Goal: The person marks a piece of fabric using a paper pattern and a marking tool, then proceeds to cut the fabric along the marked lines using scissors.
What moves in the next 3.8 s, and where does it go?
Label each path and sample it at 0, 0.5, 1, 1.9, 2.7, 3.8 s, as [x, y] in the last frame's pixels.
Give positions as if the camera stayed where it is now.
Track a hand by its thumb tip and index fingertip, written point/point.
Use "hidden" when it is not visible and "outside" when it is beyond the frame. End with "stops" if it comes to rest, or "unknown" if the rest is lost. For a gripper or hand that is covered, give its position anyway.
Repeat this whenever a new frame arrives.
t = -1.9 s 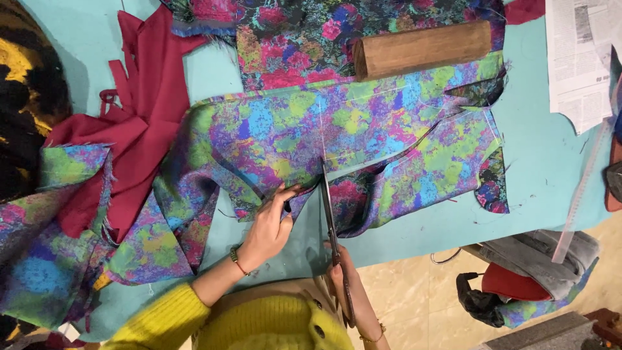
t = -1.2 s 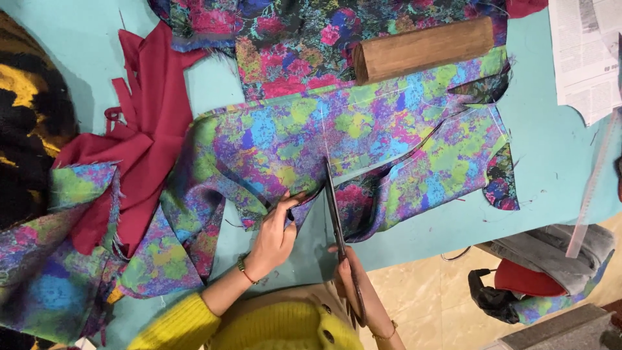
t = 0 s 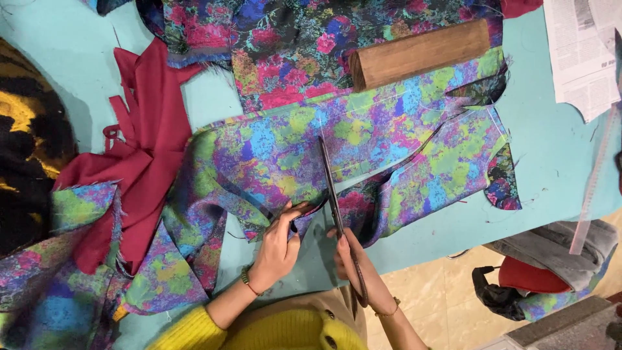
large tailor's scissors: [338, 220] [336, 211] [336, 208] [334, 199] [344, 211] [517, 165]
large multicolored printed fabric: [294, 151] [293, 152] [293, 153] [293, 155] [294, 154] [313, 142]
left hand: [295, 232]/[302, 212] [296, 233]/[303, 212] [296, 233]/[303, 213] [297, 233]/[304, 214] [300, 229]/[304, 212] [416, 205]/[396, 185]
right hand: [340, 238]/[324, 238] [334, 228]/[319, 235] [332, 224]/[321, 235] [326, 210]/[335, 230] [351, 223]/[325, 234] [511, 180]/[494, 178]

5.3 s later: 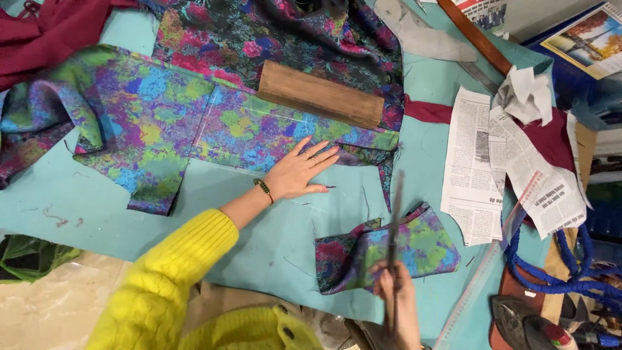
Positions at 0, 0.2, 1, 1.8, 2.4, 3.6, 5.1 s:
large tailor's scissors: [393, 248] [343, 258] [229, 241] [216, 196] [231, 186] [232, 184] [247, 186]
large multicolored printed fabric: [204, 122] [204, 122] [201, 115] [207, 108] [211, 102] [209, 96] [212, 95]
left hand: [328, 190]/[339, 155] [318, 175]/[329, 154] [239, 167]/[253, 165] [249, 159]/[260, 159] [247, 158]/[258, 157] stops
right hand: [381, 272]/[375, 264] [354, 274]/[324, 267] [248, 255]/[216, 233] [221, 201]/[202, 188] [231, 185]/[217, 177] [234, 183]/[214, 177] [253, 183]/[229, 182]

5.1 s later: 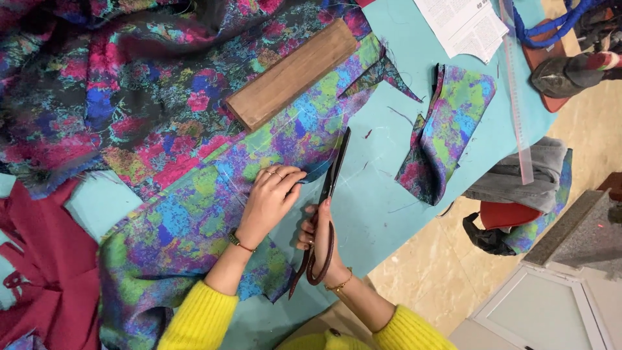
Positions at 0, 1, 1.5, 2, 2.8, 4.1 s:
large tailor's scissors: [324, 204] [333, 199] [336, 193] [340, 198] [343, 188] [349, 180]
right hand: [328, 199]/[306, 214] [334, 196]/[316, 214] [337, 189]/[319, 210] [343, 194]/[324, 215] [345, 183]/[327, 207] [351, 177]/[333, 202]

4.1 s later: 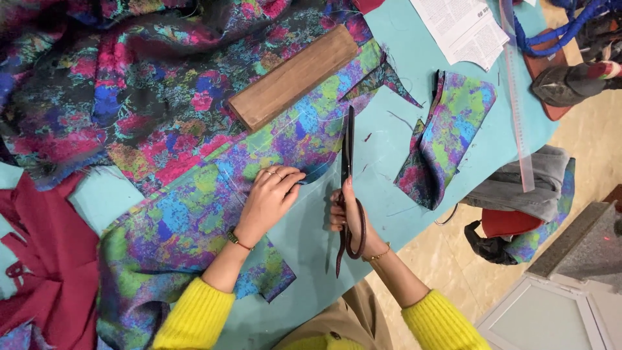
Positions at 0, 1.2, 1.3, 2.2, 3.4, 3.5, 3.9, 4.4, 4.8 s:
large tailor's scissors: [347, 181] [409, 166] [413, 151] [402, 89] [399, 89] [398, 88] [393, 90] [396, 91] [391, 94]
large multicolored printed fabric: [226, 175] [228, 196] stops
left hand: [296, 183]/[302, 177] [337, 172]/[322, 156] [345, 161]/[327, 142] [350, 151]/[332, 137] [348, 149]/[330, 135] stops
right hand: [349, 178]/[331, 203] [428, 159]/[392, 172] [434, 145]/[399, 160] [421, 90]/[402, 105] [409, 94]/[430, 88] [408, 94]/[427, 89] [404, 96]/[421, 89] [405, 96]/[425, 88] [403, 99]/[419, 96]

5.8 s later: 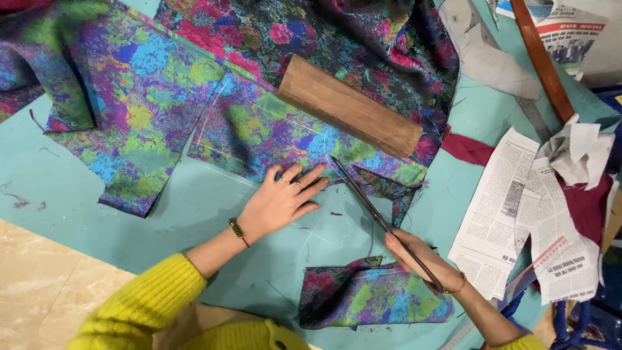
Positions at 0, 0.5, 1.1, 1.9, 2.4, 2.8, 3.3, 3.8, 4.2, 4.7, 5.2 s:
large tailor's scissors: [383, 224] [376, 225] [371, 226] [359, 231] [354, 228] [347, 229] [340, 227] [332, 226] [325, 220] [322, 217] [320, 216]
left hand: [318, 206]/[326, 180] [320, 204]/[327, 179] [317, 205]/[323, 181] [316, 203]/[322, 180] [318, 202]/[323, 179] [316, 203]/[321, 179] [315, 205]/[314, 177] stops
right hand: [383, 237]/[395, 257] [377, 233]/[380, 255] [371, 239]/[369, 256] [354, 241]/[354, 264] [351, 236]/[346, 258] [348, 240]/[344, 264] [332, 234]/[322, 250] [325, 229]/[319, 256] [317, 227]/[304, 246] [316, 218]/[311, 246] [318, 221]/[313, 250]

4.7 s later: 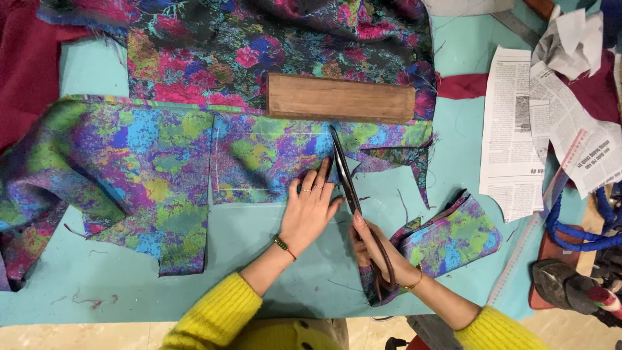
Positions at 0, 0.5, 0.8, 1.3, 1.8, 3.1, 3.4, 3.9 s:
large tailor's scissors: [356, 206] [352, 203] [355, 206] [386, 166] [335, 112] [214, 106] [217, 105] [379, 153]
wooden block weight: [340, 98] [340, 98] [340, 98] [340, 98] [322, 90] [228, 82] [224, 81] [229, 87]
right hand: [352, 209]/[356, 234] [353, 209]/[359, 236] [355, 212]/[354, 235] [373, 190]/[399, 178] [340, 130]/[357, 104] [236, 112]/[243, 90] [234, 126]/[241, 88] [376, 176]/[376, 157]

